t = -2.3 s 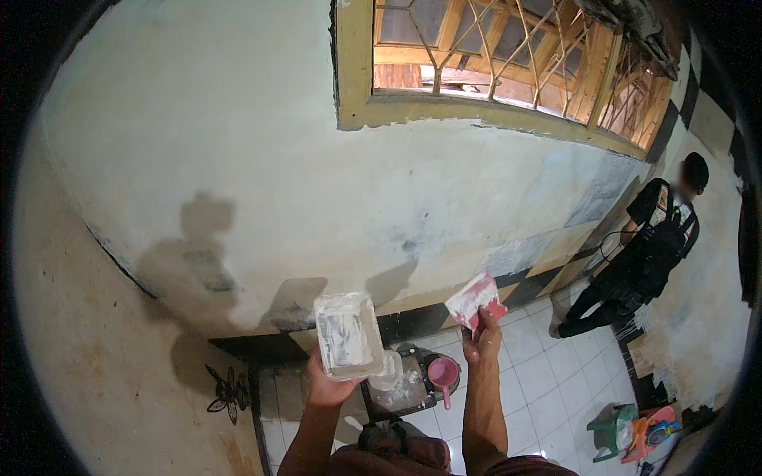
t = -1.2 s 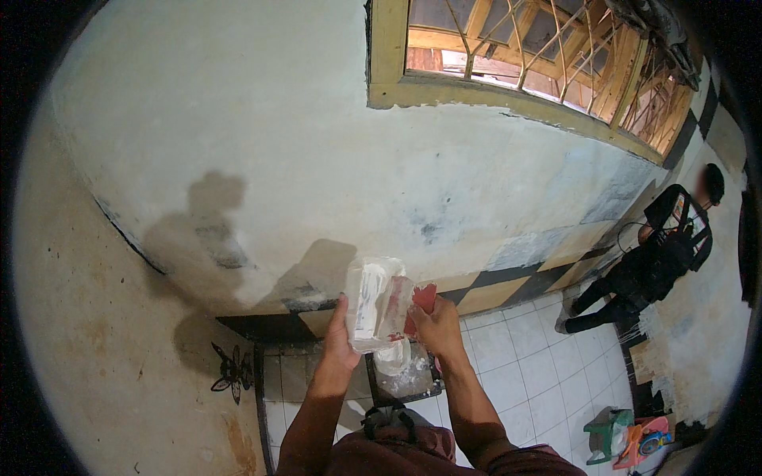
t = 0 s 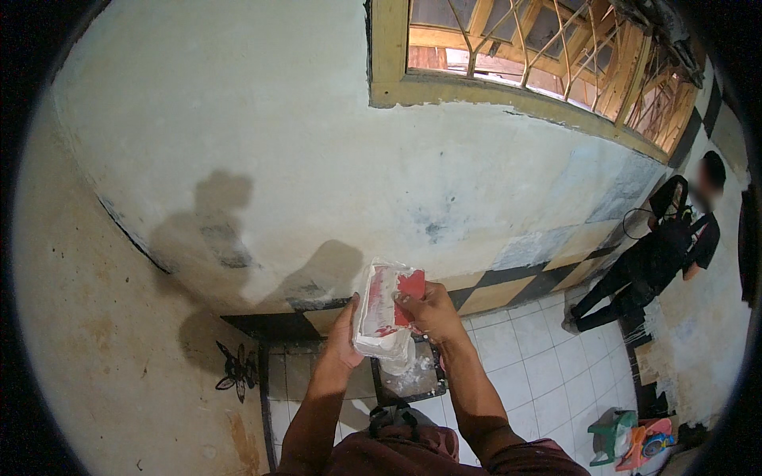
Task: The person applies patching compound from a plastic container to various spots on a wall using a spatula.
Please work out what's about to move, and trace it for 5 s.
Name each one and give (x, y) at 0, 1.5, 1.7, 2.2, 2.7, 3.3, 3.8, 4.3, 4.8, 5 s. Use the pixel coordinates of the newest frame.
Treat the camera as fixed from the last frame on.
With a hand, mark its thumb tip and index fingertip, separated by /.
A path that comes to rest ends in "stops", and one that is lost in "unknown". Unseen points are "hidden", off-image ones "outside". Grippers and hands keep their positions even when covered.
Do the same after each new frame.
rectangular plastic container of compound: (379, 309) (387, 297) (382, 293) (386, 285) (392, 291) (396, 299) (407, 303) stops
red plastic spatula: (394, 299) (395, 295) (399, 291) (396, 297) (403, 290) (473, 268) (530, 206) (542, 167) (481, 270) (458, 267)
left hand: (353, 295)/(376, 294) (352, 284)/(377, 281) (348, 282)/(377, 277) (351, 278)/(382, 272) (359, 277)/(385, 277) (370, 296)/(395, 287) (385, 303)/(404, 292) stops
right hand: (399, 296)/(396, 299) (398, 290)/(394, 299) (404, 291)/(401, 294) (398, 300)/(394, 300) (405, 288)/(400, 285) (477, 278)/(479, 268) (521, 215)/(530, 213) (537, 179)/(544, 182) (487, 270)/(485, 269) (463, 271)/(460, 268)

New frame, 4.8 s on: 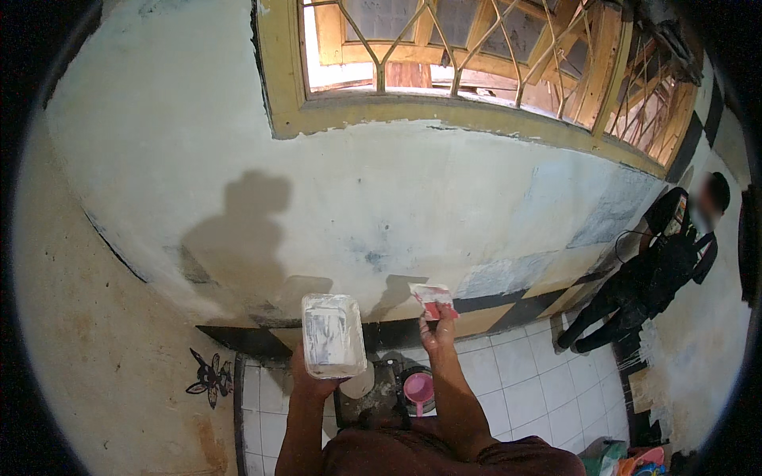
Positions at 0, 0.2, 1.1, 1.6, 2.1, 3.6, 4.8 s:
rectangular plastic container of compound: (333, 336) (333, 335) (290, 346) (274, 357) (269, 357) (254, 364) (252, 366)
red plastic spatula: (433, 301) (407, 297) (370, 258) (379, 301) (368, 262) (383, 267) (359, 252)
left hand: (307, 334)/(331, 320) (306, 334)/(330, 321) (262, 344)/(286, 333) (247, 349)/(274, 343) (245, 358)/(271, 350) (236, 367)/(259, 353) (237, 380)/(255, 357)
right hand: (440, 302)/(438, 300) (411, 301)/(409, 299) (376, 250)/(368, 256) (384, 303)/(385, 303) (358, 257)/(368, 258) (373, 267)/(383, 267) (350, 247)/(354, 252)

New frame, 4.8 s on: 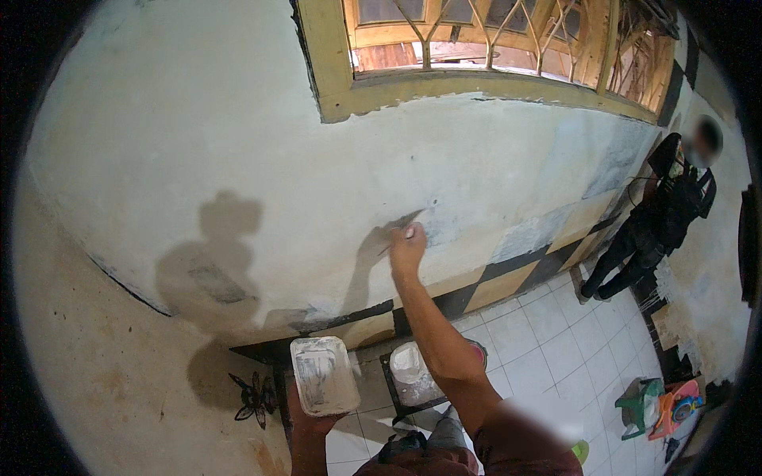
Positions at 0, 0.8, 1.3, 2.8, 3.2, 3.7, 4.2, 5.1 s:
rectangular plastic container of compound: (325, 376) (331, 374) (333, 377) (313, 394) (322, 394) (322, 395) (338, 387) (376, 362)
red plastic spatula: (406, 232) (378, 253) (455, 245) (345, 284) (438, 271) (382, 277) (460, 273) (479, 263)
left hand: (316, 395)/(323, 365) (311, 381)/(330, 364) (301, 378)/(328, 365) (297, 401)/(310, 379) (307, 403)/(319, 381) (298, 402)/(317, 386) (314, 390)/(335, 373) (360, 369)/(372, 351)
right hand: (396, 229)/(400, 233) (364, 266)/(370, 251) (449, 261)/(454, 257) (341, 299)/(348, 281) (431, 278)/(435, 281) (378, 292)/(383, 280) (461, 278)/(464, 276) (483, 263)/(477, 266)

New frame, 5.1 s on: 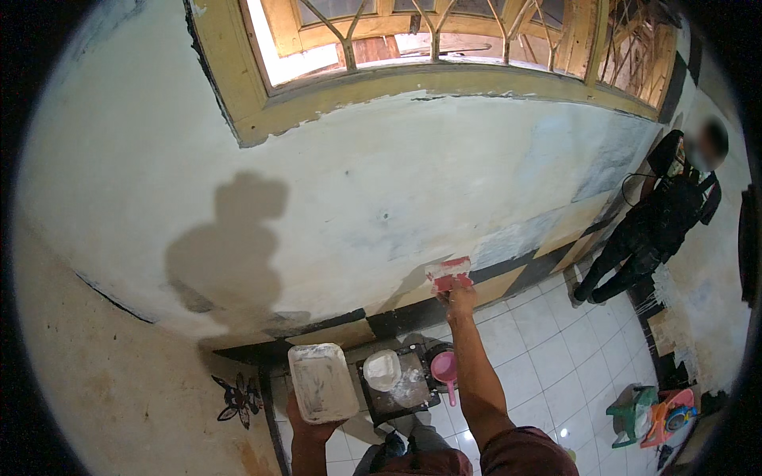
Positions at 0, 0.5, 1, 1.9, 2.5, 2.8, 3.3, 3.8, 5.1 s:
rectangular plastic container of compound: (323, 382) (331, 385) (340, 387) (339, 397) (336, 401) (334, 401) (332, 405) (317, 408) (290, 411)
red plastic spatula: (450, 275) (422, 252) (418, 235) (423, 246) (414, 252) (409, 278) (416, 266) (399, 288) (386, 302)
left hand: (304, 389)/(321, 370) (313, 395)/(329, 372) (338, 410)/(337, 373) (338, 423)/(336, 385) (331, 420)/(333, 387) (333, 421)/(332, 389) (327, 421)/(329, 393) (305, 426)/(316, 396) (266, 411)/(289, 398)
right hand: (454, 276)/(448, 278) (427, 255)/(420, 260) (410, 250)/(413, 251) (424, 249)/(431, 246) (415, 252)/(416, 249) (411, 275)/(410, 273) (421, 270)/(422, 266) (397, 289)/(400, 289) (379, 314)/(383, 313)

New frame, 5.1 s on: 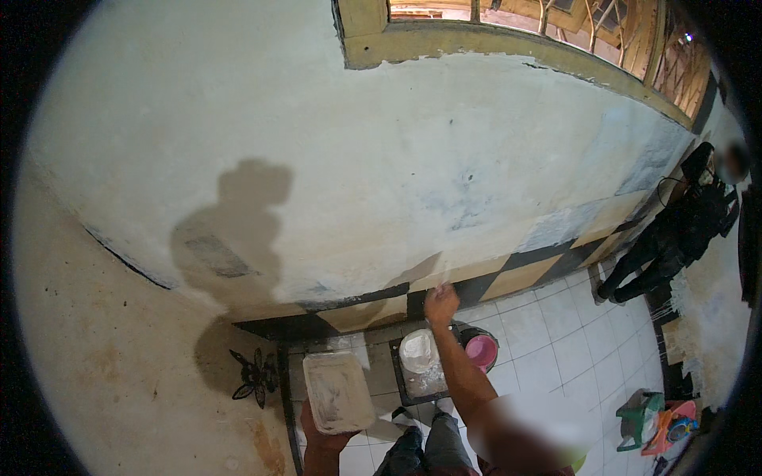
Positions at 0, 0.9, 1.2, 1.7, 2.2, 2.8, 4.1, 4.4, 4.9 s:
rectangular plastic container of compound: (338, 392) (340, 394) (337, 392) (332, 389) (332, 390) (354, 366) (395, 323) (390, 318) (386, 336)
red plastic spatula: (442, 276) (385, 246) (382, 282) (383, 267) (394, 255) (446, 317) (430, 323) (424, 325) (442, 331)
left hand: (309, 393)/(336, 377) (314, 393)/(341, 378) (311, 399)/(333, 379) (325, 409)/(331, 378) (303, 393)/(328, 376) (335, 382)/(352, 352) (356, 317)/(388, 305) (343, 311)/(374, 296) (347, 333)/(376, 318)
right hand: (433, 288)/(436, 287) (383, 258)/(389, 253) (378, 287)/(379, 285) (379, 279)/(381, 283) (388, 273)/(386, 266) (461, 317)/(461, 309) (436, 319)/(442, 322) (434, 320)/(432, 326) (453, 327)/(446, 327)

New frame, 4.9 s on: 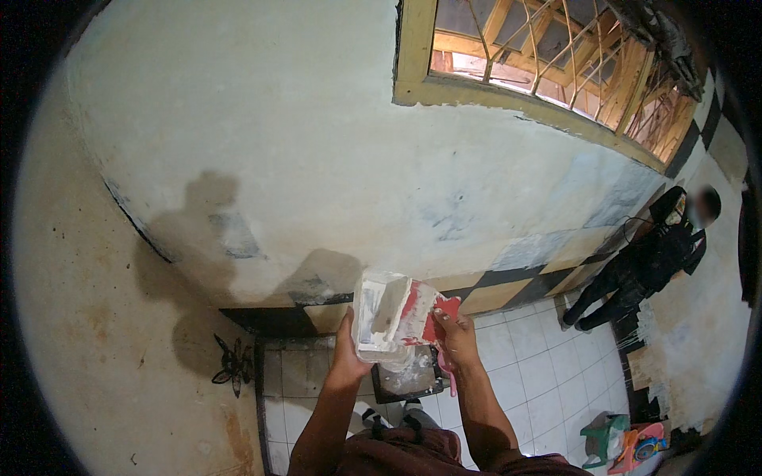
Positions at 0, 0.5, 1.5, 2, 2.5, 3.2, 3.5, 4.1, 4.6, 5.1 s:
rectangular plastic container of compound: (381, 315) (379, 335) (435, 309) (442, 297) (436, 297) (445, 294) (433, 299) (408, 307) (417, 307) (458, 299)
red plastic spatula: (427, 314) (421, 337) (472, 303) (534, 222) (537, 157) (569, 160) (558, 150) (499, 144) (520, 172) (577, 171)
left hand: (350, 309)/(374, 300) (348, 330)/(370, 322) (430, 320)/(430, 303) (418, 295)/(436, 286) (413, 298)/(433, 287) (419, 290)/(443, 277) (404, 298)/(429, 285) (379, 309)/(402, 292) (390, 307)/(411, 296) (468, 322)/(450, 292)
right hand: (437, 310)/(430, 311) (430, 341)/(426, 338) (482, 312)/(476, 306) (533, 230)/(535, 225) (526, 172)/(534, 174) (568, 178)/(572, 161) (555, 159)/(559, 152) (496, 153)/(503, 143) (529, 171)/(529, 170) (571, 177)/(577, 166)

